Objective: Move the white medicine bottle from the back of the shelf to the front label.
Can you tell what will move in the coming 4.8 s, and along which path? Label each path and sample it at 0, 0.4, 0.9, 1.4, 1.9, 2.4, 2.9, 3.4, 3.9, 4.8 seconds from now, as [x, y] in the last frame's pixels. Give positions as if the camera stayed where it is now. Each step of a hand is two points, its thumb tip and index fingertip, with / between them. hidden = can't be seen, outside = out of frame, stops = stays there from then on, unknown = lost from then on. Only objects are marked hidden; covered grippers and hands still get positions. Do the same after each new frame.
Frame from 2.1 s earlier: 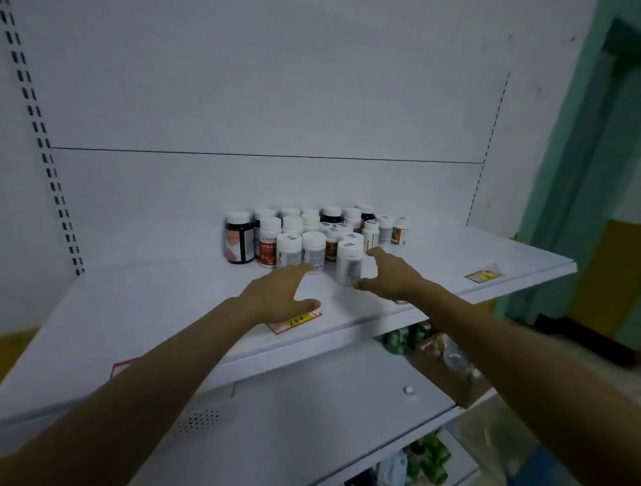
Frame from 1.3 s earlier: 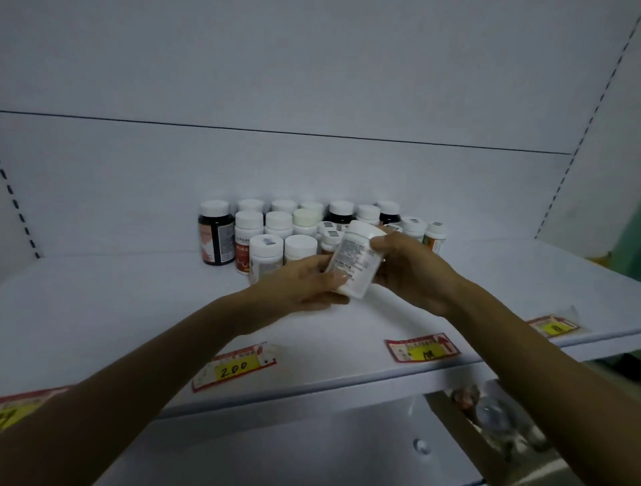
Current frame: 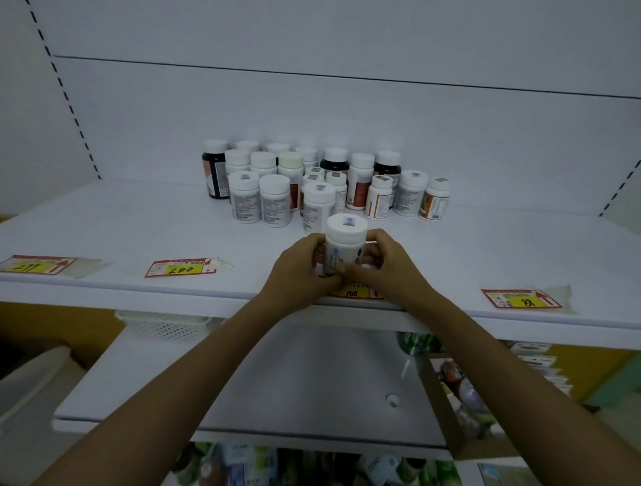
white medicine bottle: [275, 200] [275, 200] [275, 200] [273, 201] [263, 143] [352, 111] [454, 151] [384, 246] stops
left hand: [344, 271]/[331, 239] [324, 251]/[312, 206] [243, 194]/[245, 163] [249, 193]/[248, 173] [265, 142]/[259, 104] [364, 123]/[341, 82] [467, 175]/[433, 113] [374, 276]/[331, 231] [365, 267]/[324, 239] [278, 231]/[256, 191]
right hand: [338, 267]/[351, 240] [343, 208]/[352, 191] [254, 158]/[263, 140] [253, 184]/[272, 157] [255, 129]/[268, 99] [341, 118]/[358, 105] [451, 163]/[456, 141] [381, 262]/[388, 223] [376, 273]/[382, 233] [281, 199]/[311, 144]

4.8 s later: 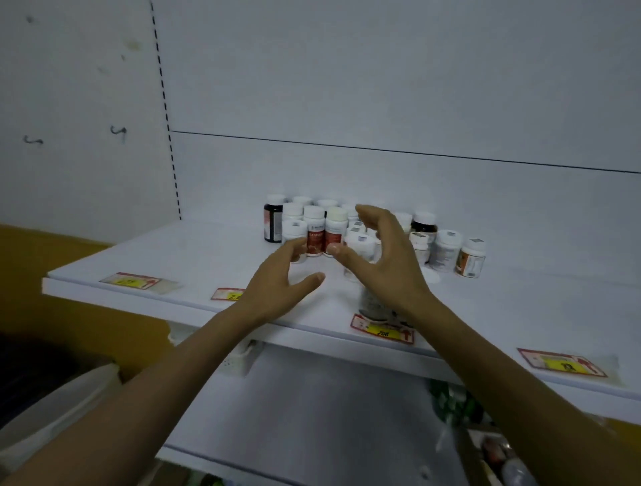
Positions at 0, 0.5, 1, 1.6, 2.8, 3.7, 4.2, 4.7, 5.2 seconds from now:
dark brown bottle with pink label: [273, 218] [273, 218] [272, 217] [204, 211] [151, 245] [151, 245] [129, 243] stops
left hand: [323, 270]/[309, 237] [210, 261]/[216, 232] [222, 232]/[233, 215] [176, 221]/[183, 194] [115, 264]/[134, 233] [122, 270]/[137, 235] [103, 257]/[105, 210] [140, 238]/[133, 185] [256, 259]/[249, 222]
right hand: [331, 243]/[357, 203] [213, 242]/[235, 220] [257, 195]/[270, 184] [199, 193]/[205, 177] [125, 252]/[146, 236] [121, 262]/[143, 246] [127, 228]/[149, 232] [182, 229]/[204, 221] [263, 246]/[278, 234]

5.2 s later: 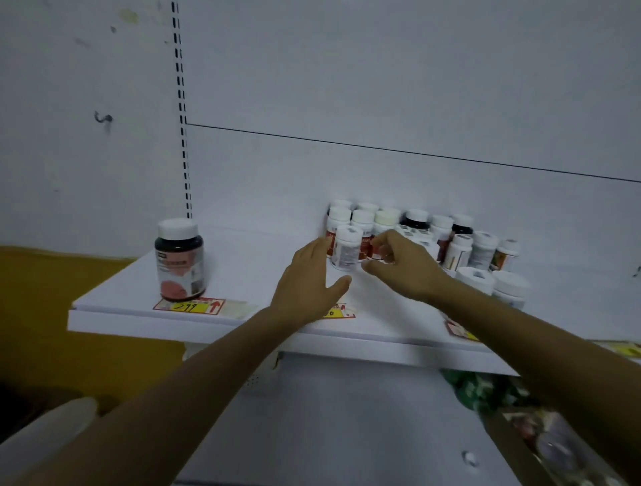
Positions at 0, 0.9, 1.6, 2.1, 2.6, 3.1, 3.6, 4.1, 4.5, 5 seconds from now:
white medicine bottle: [473, 286] [473, 286] [473, 286] [458, 292] [460, 294] [468, 296] [469, 296] stops
white medicine bottle: [347, 248] [351, 231] [493, 209] [473, 250] [456, 268] stops
white medicine bottle: [426, 253] [426, 253] [426, 253] [426, 253] [426, 253] [426, 253] [418, 260] [425, 210] [473, 191] [492, 271]
left hand: [352, 272]/[330, 231] [361, 240]/[345, 211] [500, 255]/[441, 217] [488, 311]/[452, 281] [490, 316]/[458, 279] [480, 282]/[446, 267] [423, 261]/[409, 242] [434, 220]/[427, 206] [492, 207]/[466, 167] [535, 276]/[449, 236]
right hand: [362, 258]/[369, 244] [345, 211]/[354, 212] [503, 202]/[497, 187] [473, 254]/[468, 231] [458, 260]/[443, 256] [455, 237]/[457, 242] [410, 247]/[418, 235] [435, 190]/[429, 186] [488, 182]/[477, 183] [499, 270]/[492, 250]

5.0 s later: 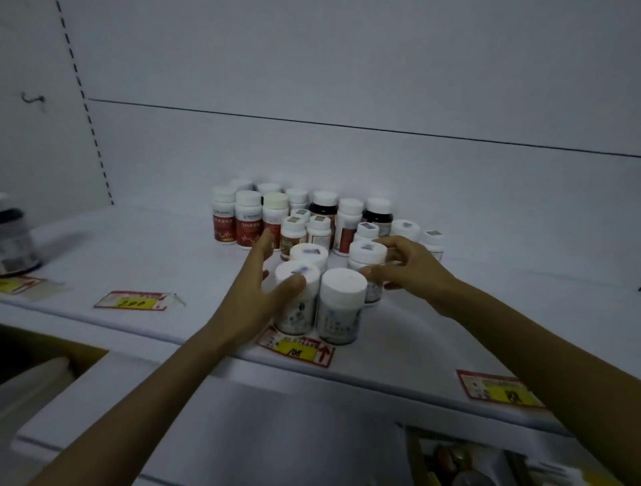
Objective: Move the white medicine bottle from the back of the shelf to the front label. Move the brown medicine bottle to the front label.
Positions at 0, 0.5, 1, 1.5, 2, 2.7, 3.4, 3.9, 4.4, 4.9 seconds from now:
white medicine bottle: [367, 269] [347, 267] [346, 265] [345, 271] stops
small white bottle with orange-brown label: [292, 238] [292, 238] [292, 238] [292, 238] [287, 236] [282, 173] [601, 383] [480, 321] [474, 331] [468, 329]
left hand: [306, 278]/[278, 222] [332, 327]/[300, 254] [326, 325]/[306, 264] [250, 224]/[256, 222] [272, 238]/[273, 229] [287, 185]/[282, 156] outside/[590, 359] [501, 350]/[472, 307] [489, 370]/[466, 321] [484, 370]/[468, 326]
right hand: [361, 268]/[368, 242] [342, 313]/[357, 259] [338, 323]/[358, 261] [354, 220]/[352, 211] [275, 219]/[302, 213] [262, 142]/[280, 133] outside/[636, 365] [490, 336]/[497, 303] [482, 355]/[484, 319] [481, 356]/[478, 322]

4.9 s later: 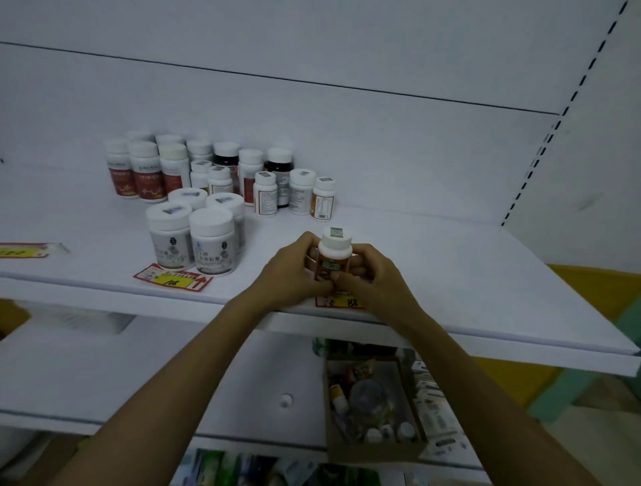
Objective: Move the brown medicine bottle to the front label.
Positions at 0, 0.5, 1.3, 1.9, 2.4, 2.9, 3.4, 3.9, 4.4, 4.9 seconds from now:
small white bottle with orange-brown label: [322, 198] [322, 198] [322, 198] [330, 174] [421, 145] [402, 245] [379, 261] [377, 260] [374, 261] [368, 259]
left hand: [337, 284]/[328, 251] [330, 280]/[319, 234] [319, 206]/[310, 187] [331, 182]/[315, 163] [433, 171]/[404, 136] [376, 287]/[318, 222] [348, 285]/[314, 231] [351, 284]/[317, 235] [346, 281]/[324, 247] [346, 284]/[324, 250]
right hand: [333, 273]/[337, 248] [350, 262]/[350, 239] [334, 198]/[345, 181] [326, 165]/[329, 168] [426, 148]/[413, 135] [407, 257]/[403, 230] [370, 281]/[379, 240] [372, 280]/[377, 242] [370, 284]/[375, 244] [362, 281]/[371, 254]

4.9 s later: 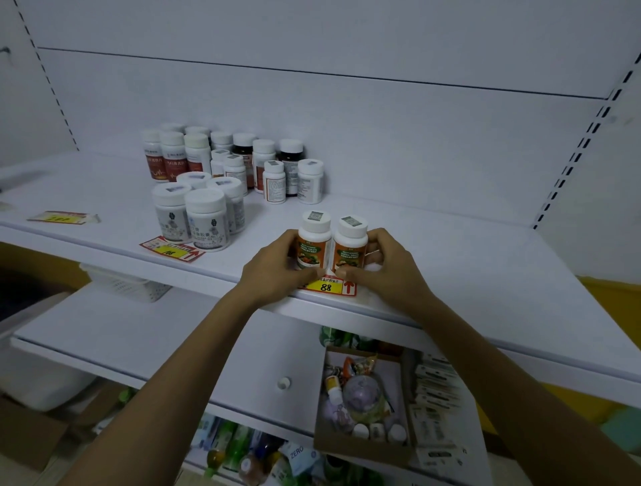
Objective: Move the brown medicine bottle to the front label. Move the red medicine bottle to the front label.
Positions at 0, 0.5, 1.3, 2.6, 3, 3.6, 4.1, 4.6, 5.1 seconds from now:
white bottle with red label and cream cap: [198, 155] [198, 155] [198, 155] [124, 149] outside outside [50, 177] [41, 175] [22, 172]
left hand: [324, 269]/[311, 236] [328, 256]/[293, 201] [59, 195]/[49, 141] [79, 163]/[97, 136] outside/[14, 163] outside/[15, 155] [47, 208]/[69, 175] [50, 206]/[66, 169] outside/[25, 114]
right hand: [340, 268]/[356, 242] [344, 254]/[372, 216] [87, 117]/[117, 100] [112, 117]/[137, 119] outside outside/[27, 162] [49, 194]/[78, 178] [43, 193]/[74, 177] [94, 145]/[117, 143]

